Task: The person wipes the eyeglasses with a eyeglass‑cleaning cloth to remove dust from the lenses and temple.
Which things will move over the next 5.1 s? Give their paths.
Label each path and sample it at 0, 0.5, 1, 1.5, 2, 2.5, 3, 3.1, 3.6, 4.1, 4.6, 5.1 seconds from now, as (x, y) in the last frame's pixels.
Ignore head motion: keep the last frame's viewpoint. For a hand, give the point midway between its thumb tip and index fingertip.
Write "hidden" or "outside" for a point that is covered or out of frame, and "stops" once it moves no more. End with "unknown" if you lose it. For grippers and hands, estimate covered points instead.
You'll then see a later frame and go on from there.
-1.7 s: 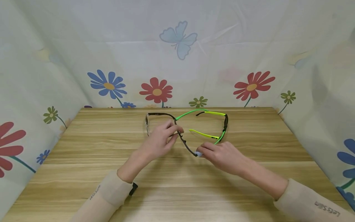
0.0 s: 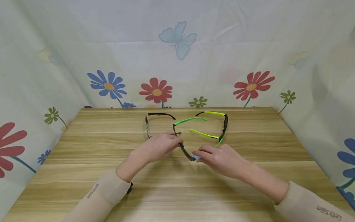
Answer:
sunglasses with green temples: (189, 139) (189, 139) (187, 139) (184, 141) (181, 142) (183, 143) (187, 143) (187, 143) (189, 143) (189, 142) (186, 141) (183, 141)
light blue cleaning cloth: (197, 158) (199, 157) (205, 153) (211, 150) (217, 143) (207, 152) (197, 160) (196, 161) (196, 162) (198, 160) (202, 157) (210, 150)
left hand: (183, 145) (184, 146) (182, 146) (179, 146) (175, 147) (177, 148) (181, 148) (182, 148) (183, 147) (184, 148) (181, 146) (178, 145)
right hand: (197, 157) (200, 156) (206, 154) (212, 150) (218, 143) (209, 153) (199, 160) (198, 160) (197, 162) (200, 160) (203, 157) (212, 150)

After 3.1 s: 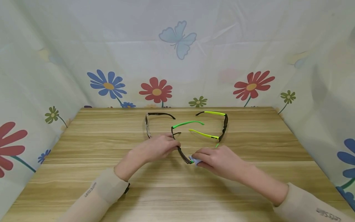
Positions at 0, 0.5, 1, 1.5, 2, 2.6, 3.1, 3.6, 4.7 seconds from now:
sunglasses with green temples: (187, 142) (188, 143) (188, 142) (186, 141) (183, 141) (182, 142) (187, 148) (191, 151) (196, 154)
light blue cleaning cloth: (196, 160) (195, 162) (197, 160) (201, 156) (209, 150) (217, 131) (204, 130) (194, 129) (190, 133)
left hand: (181, 148) (183, 147) (183, 147) (181, 146) (177, 145) (176, 147) (179, 152) (182, 152) (187, 154)
right hand: (198, 160) (196, 161) (199, 160) (203, 156) (211, 150) (219, 133) (204, 131) (195, 130) (193, 134)

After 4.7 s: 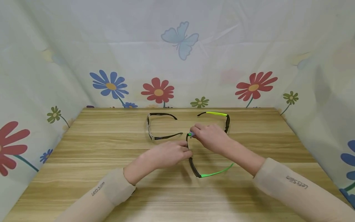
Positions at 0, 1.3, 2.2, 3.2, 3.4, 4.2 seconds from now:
sunglasses with green temples: (199, 155) (192, 148) (200, 156) (201, 156) (200, 154) (197, 147)
light blue cleaning cloth: (192, 134) (219, 126) (196, 134) (197, 134) (200, 134) (218, 132)
right hand: (195, 134) (219, 128) (198, 134) (199, 136) (202, 135) (219, 135)

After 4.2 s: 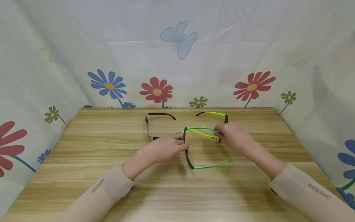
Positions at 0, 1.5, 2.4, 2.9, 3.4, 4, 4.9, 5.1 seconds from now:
sunglasses with green temples: (195, 147) (185, 132) (185, 129) stops
light blue cleaning cloth: (216, 132) (229, 132) (231, 133) (235, 133) (239, 132) (241, 132) (238, 132) (237, 131)
left hand: (185, 147) (180, 133) (180, 129) (183, 126) (196, 131) (212, 137) (219, 137) (219, 137)
right hand: (218, 135) (229, 134) (231, 135) (233, 135) (237, 134) stops

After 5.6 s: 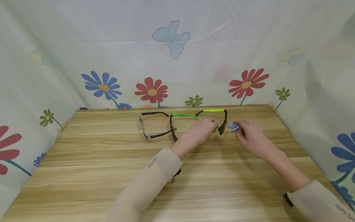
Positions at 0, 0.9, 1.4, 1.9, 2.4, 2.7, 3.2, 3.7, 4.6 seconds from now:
sunglasses with yellow temples: (219, 120) (219, 117) (218, 117) (210, 124) (207, 123) (205, 122) (198, 123) (199, 124) (198, 121)
light blue cleaning cloth: (234, 127) (226, 127) (219, 129) (212, 135) (205, 136) (206, 133) (212, 128) (202, 133) (202, 129)
left hand: (217, 130) (212, 124) (209, 127) (203, 133) (197, 136) (194, 136) (188, 135) stops
right hand: (235, 127) (226, 128) (219, 130) (208, 135) (203, 137) (203, 133) (210, 127) (199, 134) (201, 128)

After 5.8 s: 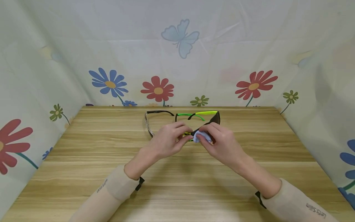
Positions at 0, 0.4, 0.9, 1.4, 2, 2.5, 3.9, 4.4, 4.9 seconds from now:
light blue cleaning cloth: (202, 136) (205, 135) (208, 134) (212, 131) (217, 125) (223, 121) (222, 120) (225, 119) (219, 125)
left hand: (195, 135) (194, 135) (192, 136) (189, 134) (189, 135) stops
right hand: (200, 135) (202, 134) (205, 133) (210, 129) (215, 124) (220, 120) (219, 119) (222, 118) (216, 124)

